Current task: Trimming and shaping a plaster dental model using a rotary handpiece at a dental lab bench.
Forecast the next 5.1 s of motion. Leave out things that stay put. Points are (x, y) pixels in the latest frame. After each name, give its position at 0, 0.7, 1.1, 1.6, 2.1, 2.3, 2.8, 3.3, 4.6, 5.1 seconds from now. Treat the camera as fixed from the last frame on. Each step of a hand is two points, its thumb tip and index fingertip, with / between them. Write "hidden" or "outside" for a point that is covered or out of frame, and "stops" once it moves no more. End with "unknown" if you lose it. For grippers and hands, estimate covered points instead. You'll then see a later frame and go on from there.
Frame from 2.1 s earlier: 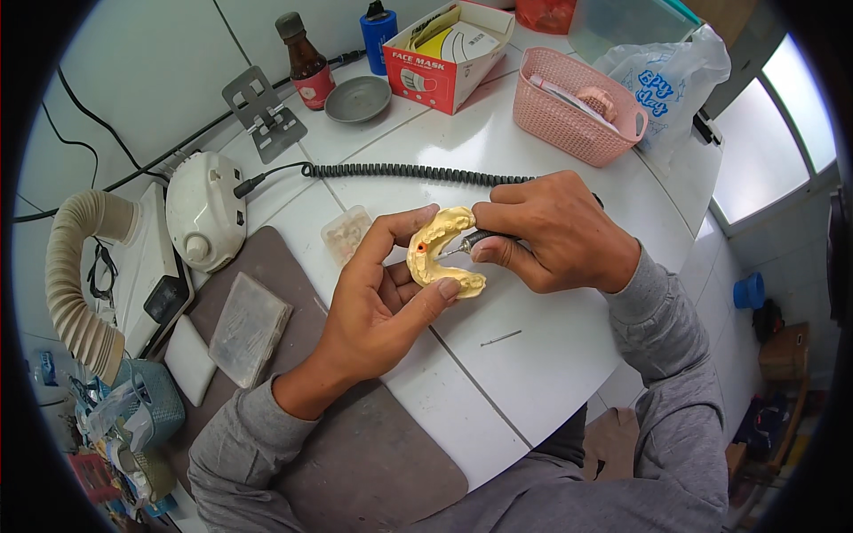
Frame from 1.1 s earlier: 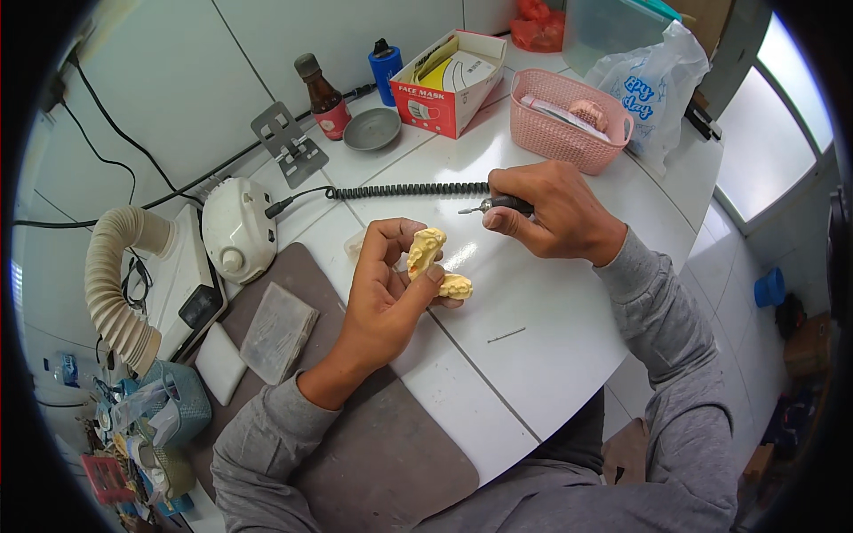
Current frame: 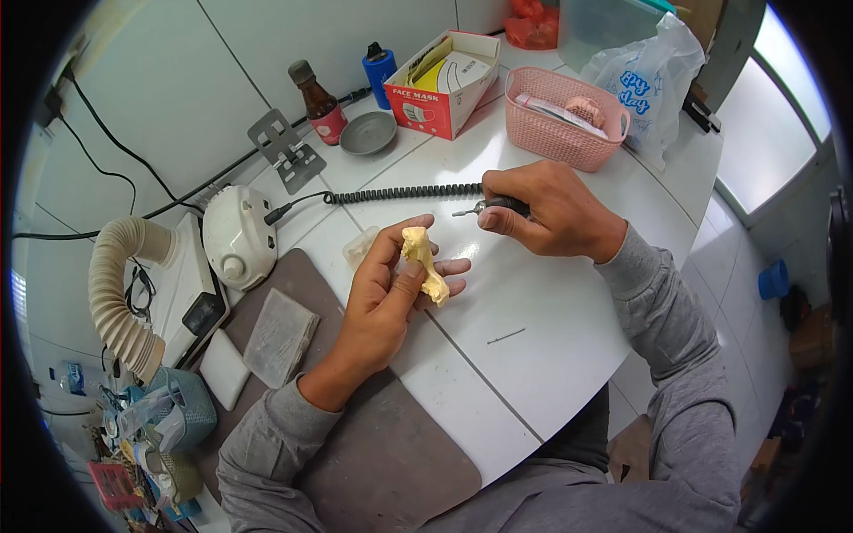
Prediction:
yellow plaster dental model: (425, 265) (439, 273) (443, 274) (440, 267) (439, 262) (437, 264) (437, 267) (440, 269) (435, 272) (431, 261)
black rotary handpiece with coiled cord: (518, 207) (519, 205) (520, 206) (519, 206) (519, 209) (518, 211) (517, 213) (517, 214) (516, 217) (505, 235)
left hand: (421, 257)/(430, 223) (430, 273)/(438, 241) (432, 275)/(438, 245) (435, 278)/(438, 244) (435, 271)/(440, 231) (431, 268)/(436, 236) (430, 272)/(440, 238) (428, 268)/(439, 242) (418, 279)/(441, 239) (428, 278)/(432, 227)
right hand: (475, 226)/(507, 207) (478, 220)/(507, 207) (477, 222)/(506, 208) (478, 223)/(505, 208) (478, 227)/(505, 212) (478, 228)/(505, 213) (478, 234)/(506, 217) (477, 236)/(508, 220) (478, 240)/(507, 222) (462, 291)/(487, 235)

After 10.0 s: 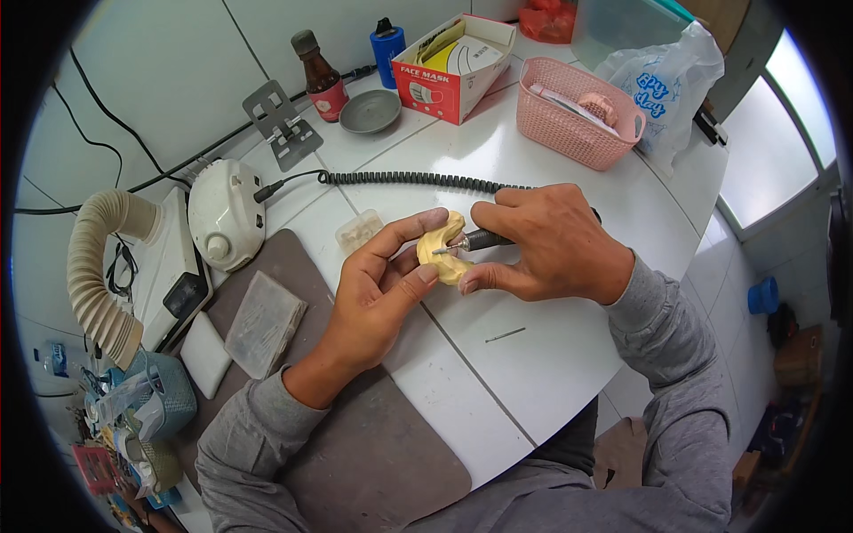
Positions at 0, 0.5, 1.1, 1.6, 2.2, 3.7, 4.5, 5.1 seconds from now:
black rotary handpiece with coiled cord: (510, 232) (512, 231) (511, 233) (513, 235) (511, 236) (513, 237) (512, 238) (532, 194)
right hand: (464, 291)/(500, 235) (463, 291)/(500, 233) (464, 291)/(501, 237) (464, 292)/(500, 240) (466, 292)/(497, 241) (467, 295)/(499, 242) (466, 296)/(498, 244) (478, 213)/(526, 198)

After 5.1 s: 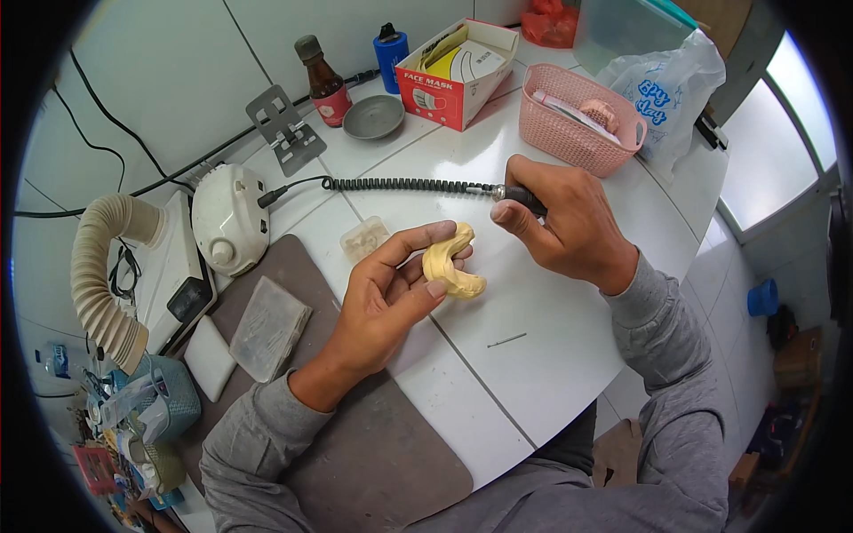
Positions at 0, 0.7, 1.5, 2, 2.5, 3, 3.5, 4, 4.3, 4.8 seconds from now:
yellow plaster dental model: (441, 263) (441, 268) (452, 262) (456, 263) (450, 254) (458, 264) (465, 267) (470, 275) (467, 270) (478, 266)
black rotary handpiece with coiled cord: (533, 201) (511, 204) (503, 192) (508, 195) stops
left hand: (446, 287)/(452, 227) (452, 298)/(450, 236) (462, 294)/(460, 223) (461, 291)/(465, 226) (452, 281)/(449, 216) (462, 290)/(461, 236) (460, 285)/(462, 240) (454, 269)/(465, 248) (451, 271)/(465, 239) (461, 276)/(476, 236)
right hand: (481, 220)/(528, 204) (490, 229)/(493, 198) (479, 216)/(469, 196) (485, 221)/(467, 193) (505, 256)/(462, 210) (489, 268)/(473, 228) (489, 268)/(475, 228) (489, 280)/(476, 242) (490, 270)/(483, 233) (500, 268)/(498, 253)

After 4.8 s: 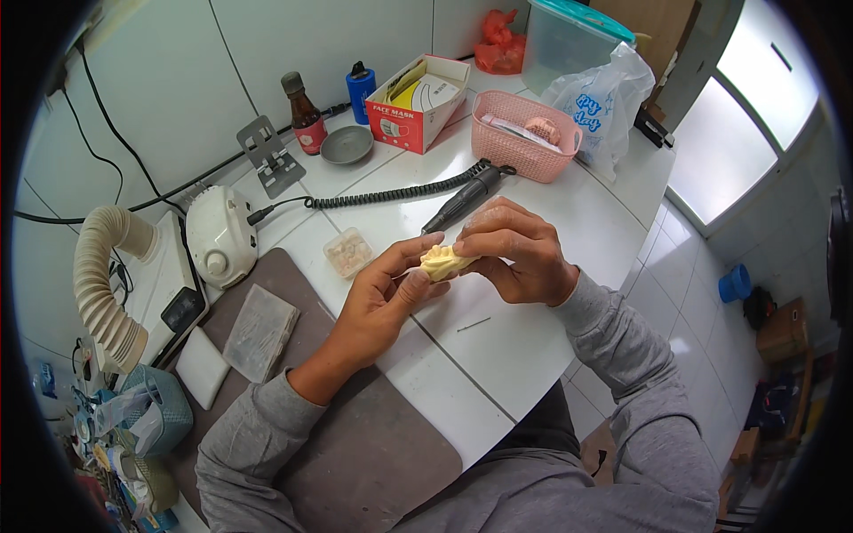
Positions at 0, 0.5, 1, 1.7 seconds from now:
yellow plaster dental model: (443, 263) (432, 265) stops
left hand: (428, 271)/(440, 240) (433, 281)/(418, 231) (436, 286)/(416, 238) (435, 285)/(421, 239)
right hand: (461, 263)/(457, 246) (459, 259)/(459, 245) (456, 279)/(452, 240) (455, 281)/(433, 261)

